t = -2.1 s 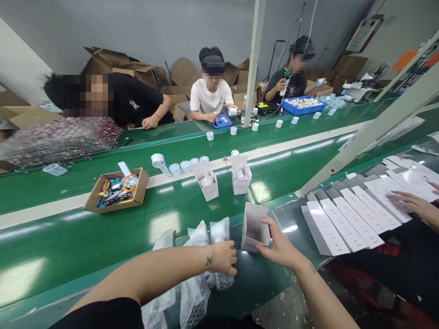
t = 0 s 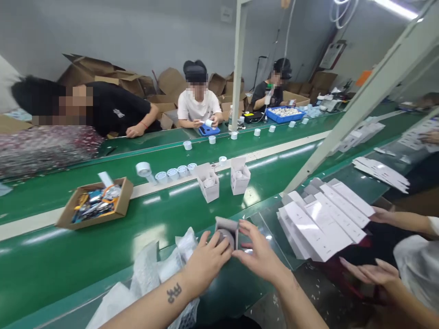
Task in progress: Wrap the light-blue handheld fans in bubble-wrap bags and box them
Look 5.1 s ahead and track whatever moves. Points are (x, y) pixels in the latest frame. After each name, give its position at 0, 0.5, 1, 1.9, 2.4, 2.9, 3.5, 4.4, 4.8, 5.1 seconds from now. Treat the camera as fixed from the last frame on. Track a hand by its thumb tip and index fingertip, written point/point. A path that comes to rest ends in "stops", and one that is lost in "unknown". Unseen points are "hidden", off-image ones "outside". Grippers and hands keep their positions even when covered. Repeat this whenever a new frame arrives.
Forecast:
small white product box: (227, 235) (172, 201) (194, 195) stops
small white product box: (289, 234) (267, 235) (247, 238) (201, 265) (207, 259) (200, 259) (158, 220) (159, 215) stops
small white product box: hidden hidden hidden (273, 253) (273, 253) (273, 253) (272, 250) (210, 250) (203, 270) (205, 274)
bubble-wrapped light-blue fan: (188, 247) (188, 247) (188, 247) (195, 244) (198, 243) (197, 264) hidden (140, 219) stops
bubble-wrapped light-blue fan: (171, 267) (171, 267) (171, 267) (171, 267) (171, 267) (171, 267) (171, 267) (143, 296) (172, 265) (191, 264)
left hand: (223, 262)/(231, 250) (172, 210)/(177, 210) (186, 238)/(193, 235) unknown
right hand: (240, 250)/(238, 226) (270, 247)/(260, 225) (255, 248)/(249, 219) (209, 261)/(215, 237) (202, 267)/(207, 244) (197, 280)/(200, 241) (259, 235)/(256, 220) (216, 261)/(214, 239) (200, 274)/(207, 252) (199, 285)/(202, 260)

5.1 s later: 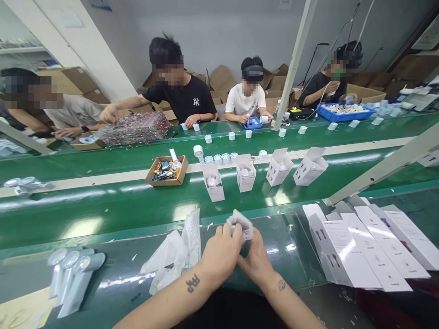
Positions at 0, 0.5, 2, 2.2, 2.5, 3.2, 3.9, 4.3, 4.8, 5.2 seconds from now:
small white product box: (244, 243) (238, 222) (216, 179) stops
small white product box: (322, 245) hidden (237, 243) stops
bubble-wrapped light-blue fan: (240, 226) (231, 228) hidden hidden hidden hidden hidden hidden hidden hidden
light-blue handheld fan: (80, 280) (80, 280) (51, 284) (47, 290) (45, 295) (81, 296) outside outside outside outside
bubble-wrap bag: (191, 236) (191, 236) (191, 236) (191, 236) (191, 236) (174, 244) (180, 238) (193, 257) (191, 266) (208, 284)
left hand: (236, 244)/(238, 228) (220, 242)/(236, 228) (94, 280)/(89, 283) (84, 293)/(76, 302) (130, 271)/(135, 286) (152, 257)/(153, 261) (139, 296)/(150, 296) (166, 290)/(168, 299) (181, 294)/(178, 301) (170, 288)/(170, 293)

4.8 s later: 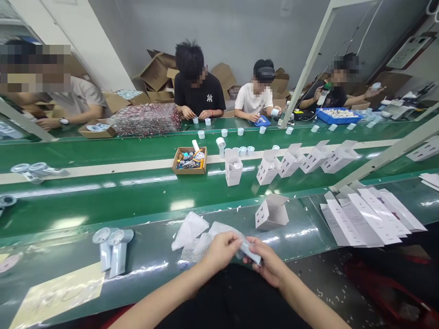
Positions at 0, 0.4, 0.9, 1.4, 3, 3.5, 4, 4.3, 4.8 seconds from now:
small white product box: (272, 213) (272, 213) (272, 213) hidden (214, 174) stops
light-blue handheld fan: (246, 250) (253, 245) (253, 233) (272, 200) (203, 173) hidden hidden hidden hidden
light-blue handheld fan: (118, 250) (118, 250) (118, 250) (118, 250) (115, 247) (187, 226) (241, 246) (233, 253) (249, 250)
bubble-wrap bag: (228, 237) (251, 246) (252, 233) (267, 199) (205, 174) hidden hidden hidden hidden
bubble-wrap bag: (195, 250) (195, 250) (195, 250) (195, 250) (195, 250) (195, 250) (203, 239) (219, 221) (232, 229)
left hand: (246, 243)/(242, 249) (251, 230)/(245, 237) (257, 255)/(255, 220) (262, 184)/(254, 189) (128, 254)/(120, 261) (183, 228)/(186, 242) (202, 229)/(206, 231) (212, 233)/(215, 233) (231, 234)/(233, 235)
right hand: (247, 246)/(244, 238) (258, 260)/(262, 234) (247, 238)/(250, 237) unknown

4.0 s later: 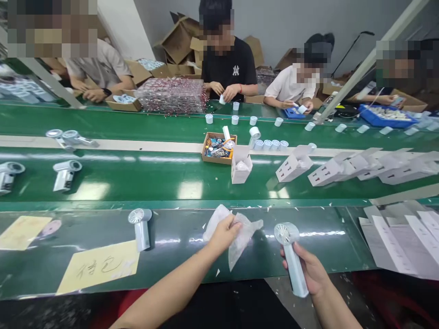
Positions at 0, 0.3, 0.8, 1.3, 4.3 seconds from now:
small white product box: hidden hidden (411, 252) (411, 252) (375, 234)
light-blue handheld fan: (292, 256) (296, 267) (316, 268) (319, 270) (343, 215)
bubble-wrap bag: (243, 238) (271, 226) (293, 240) (285, 233) (337, 215)
left hand: (240, 226)/(242, 228) (258, 235)/(262, 237) (293, 246)/(285, 243) (276, 230)/(272, 231) (335, 211)/(310, 206)
right hand: (290, 244)/(287, 246) (297, 251)/(284, 252) (313, 260)/(298, 253) (309, 265)/(291, 245) (410, 230)/(399, 213)

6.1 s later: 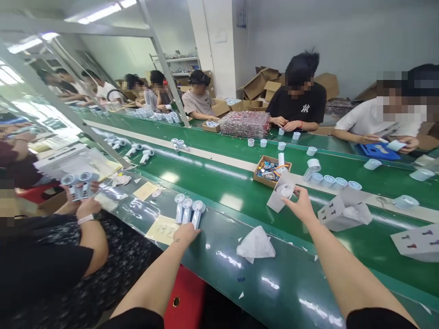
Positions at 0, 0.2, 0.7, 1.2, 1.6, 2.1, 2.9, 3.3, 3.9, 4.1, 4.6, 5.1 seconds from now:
small white product box: (281, 193) (291, 194) stops
light-blue handheld fan: (213, 218) (207, 215) (304, 267) (341, 314) outside outside outside outside outside outside outside outside
bubble-wrap bag: (256, 245) (256, 245) (255, 239) (289, 250) (288, 259) (299, 272) (304, 261) (306, 266) (312, 320) outside (374, 327) (402, 316)
right hand: (284, 196)/(294, 190) (283, 205)/(291, 200) (304, 261)/(304, 264) (319, 302)/(301, 289) (333, 307)/(313, 298) outside outside/(309, 303) (315, 312)/(309, 284) outside outside outside outside

